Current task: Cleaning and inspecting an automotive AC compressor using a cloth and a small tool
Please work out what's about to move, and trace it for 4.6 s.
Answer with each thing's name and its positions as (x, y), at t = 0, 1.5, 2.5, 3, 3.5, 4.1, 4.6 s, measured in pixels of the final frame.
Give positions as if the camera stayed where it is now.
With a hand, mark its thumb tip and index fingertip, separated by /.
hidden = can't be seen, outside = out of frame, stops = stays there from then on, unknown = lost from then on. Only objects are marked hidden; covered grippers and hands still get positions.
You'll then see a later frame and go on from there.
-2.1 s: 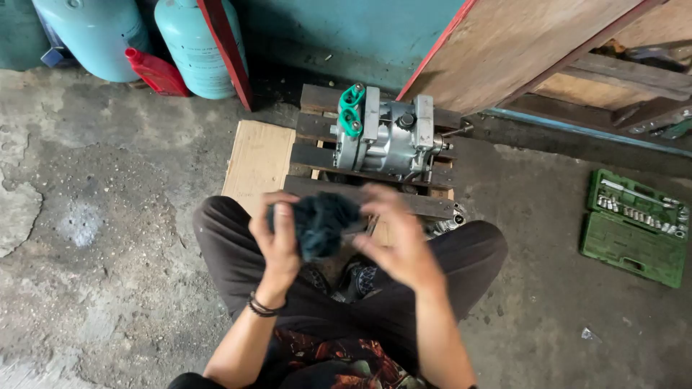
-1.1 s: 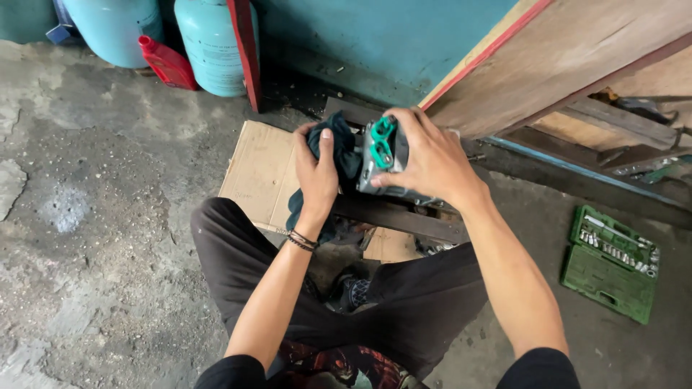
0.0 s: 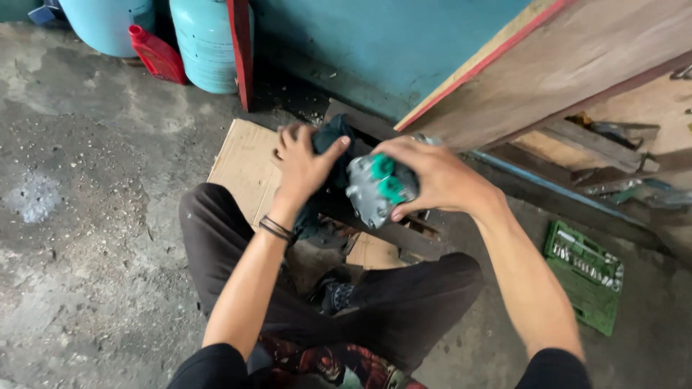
dark teal cloth: (330, 157) (329, 167) (334, 170) (384, 104) (398, 119) (328, 140) (314, 159)
silver AC compressor with green port caps: (386, 184) (394, 169) (396, 170) (402, 176) (391, 178) (396, 169) (390, 167)
left hand: (347, 138)/(319, 134) (346, 147)/(304, 136) (333, 165)/(324, 157) (398, 116)/(389, 70) (394, 124)/(396, 92) (337, 174)/(334, 143) (333, 192)/(331, 175)
right hand: (389, 223)/(377, 151) (377, 214)/(412, 171) (384, 218)/(420, 171) (381, 224)/(434, 174) (368, 212)/(411, 171) (368, 210)/(422, 165) (368, 208)/(417, 162)

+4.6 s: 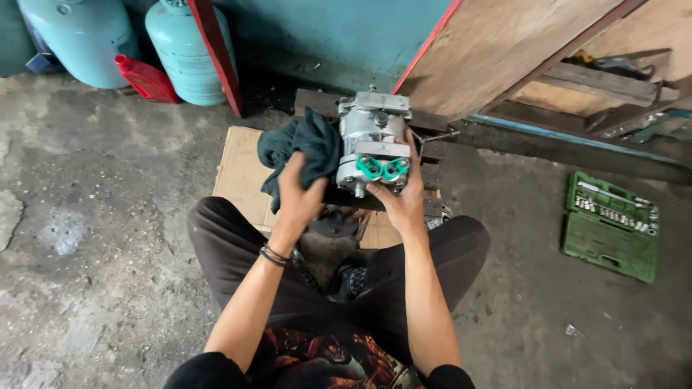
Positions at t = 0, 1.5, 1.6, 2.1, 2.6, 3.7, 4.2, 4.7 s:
dark teal cloth: (303, 149) (305, 143) (325, 144) (303, 131) (299, 113) (262, 131) (246, 139) (262, 115)
green hex key: hidden hidden hidden hidden (394, 200) (389, 234) (381, 249) (400, 208)
left hand: (327, 179)/(322, 161) (298, 114)/(272, 115) (315, 130)/(293, 127) (301, 143)/(276, 146) (309, 137)/(278, 121) unknown
right hand: (357, 187)/(401, 134) (465, 221)/(464, 213) (498, 235)/(498, 228) (471, 205)/(471, 204) (389, 220)/(392, 218) (375, 242)/(380, 239) (379, 258)/(391, 258) (402, 210)/(395, 213)

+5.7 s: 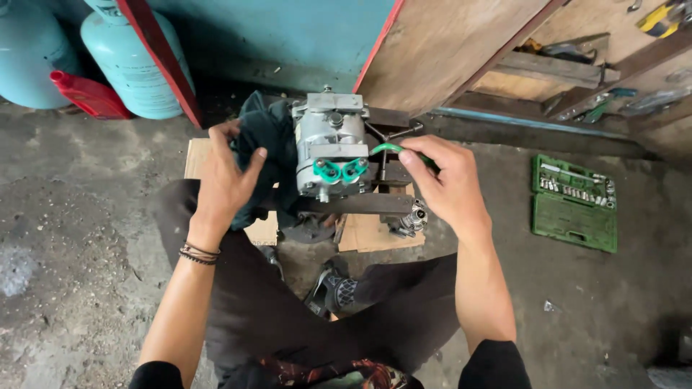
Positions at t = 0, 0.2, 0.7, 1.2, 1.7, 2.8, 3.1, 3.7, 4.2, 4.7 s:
dark teal cloth: (266, 146) (267, 150) (260, 183) stops
silver AC compressor with green port caps: (331, 144) (331, 144) (331, 144) (331, 144) (331, 144) (334, 154) (334, 152) (339, 156) stops
green hex key: (402, 151) (401, 153) (380, 148) (383, 165) (380, 175) (395, 181) (393, 179) (389, 190) (392, 181) (396, 189)
left hand: (263, 154)/(237, 133) (264, 153)/(235, 118) (303, 174)/(292, 137) (354, 190)/(360, 160) (367, 189)/(379, 155) (382, 201)/(382, 175) (380, 196)/(381, 174) (370, 208)/(376, 190) (382, 213)/(376, 172) (387, 214)/(381, 191)
right hand: (403, 155)/(397, 153) (399, 157)/(391, 155) (388, 155)/(380, 154) (389, 175)/(380, 170) (387, 191)/(381, 187) (409, 196)/(395, 187) (402, 192)/(394, 183) (393, 190)/(384, 185) (395, 186)/(389, 179) (403, 186)/(393, 182)

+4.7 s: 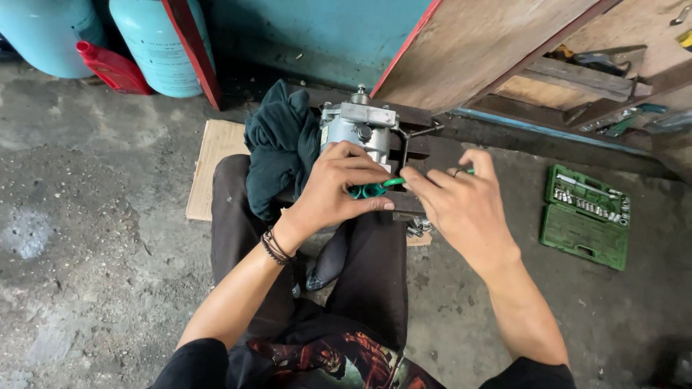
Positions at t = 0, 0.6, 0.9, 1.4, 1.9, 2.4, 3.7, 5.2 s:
silver AC compressor with green port caps: (357, 138) (351, 138) (353, 141) (351, 141) (339, 137) (352, 133) (364, 143) (361, 144)
green hex key: (404, 180) (428, 177) (418, 143) (413, 152) (351, 136) (317, 158) (414, 219) (428, 212)
left hand: (393, 204)/(390, 180) (385, 192)/(386, 184) (383, 194)/(383, 185) (383, 193)/(383, 180) (384, 196)/(378, 184) (382, 201)/(377, 180) (389, 207)/(392, 184) (392, 206)/(396, 185)
right hand: (415, 178)/(405, 172) (399, 176)/(402, 186) (381, 170)/(383, 168) (402, 152)/(445, 102) (355, 158)/(341, 128) (334, 176)/(318, 160) (447, 265)/(440, 253) (459, 236)/(463, 241)

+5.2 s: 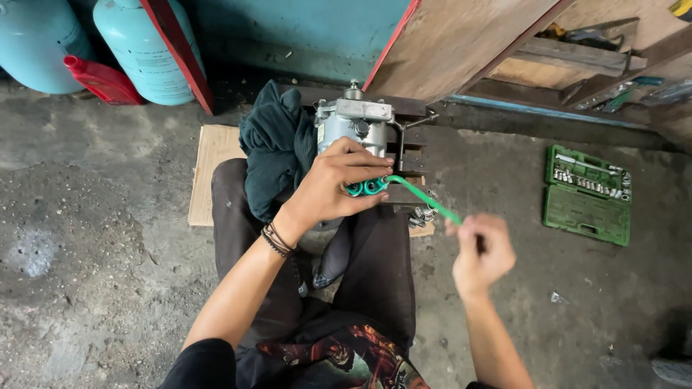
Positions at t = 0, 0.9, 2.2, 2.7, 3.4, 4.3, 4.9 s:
silver AC compressor with green port caps: (354, 133) (349, 131) (355, 133) (354, 133) (357, 112) (352, 133) (348, 131)
green hex key: (425, 199) (383, 133) (424, 146) (420, 152) hidden (415, 191) (380, 130)
left hand: (389, 194)/(391, 172) (380, 195)/(383, 176) (392, 194)/(393, 174) (389, 194)/(392, 175) (366, 193)/(373, 166) (387, 187)/(387, 174) (381, 188)/(384, 175)
right hand: (456, 219)/(461, 225) (376, 93)/(366, 69) (457, 99)/(456, 97) (452, 112)/(457, 110) (299, 180)/(292, 150) (441, 222)/(439, 217) (368, 100)/(370, 63)

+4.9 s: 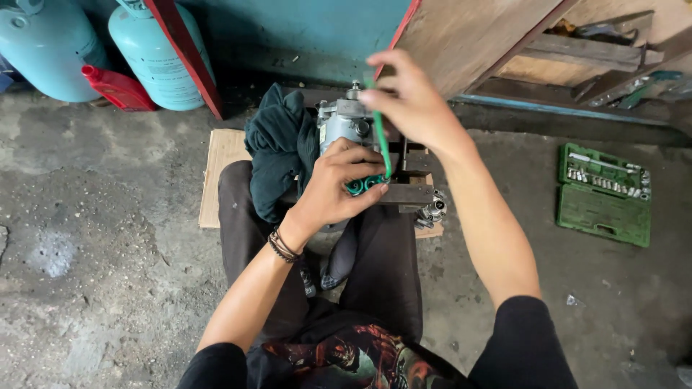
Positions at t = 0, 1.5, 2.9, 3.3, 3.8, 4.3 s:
green hex key: (381, 130) (422, 194) (422, 191) (415, 190) (406, 197) (404, 144)
right hand: (368, 101)/(370, 64) (440, 218)/(436, 211) (435, 209)/(433, 215) (429, 211)/(429, 216) (425, 218)/(420, 223) (424, 134)/(412, 129)

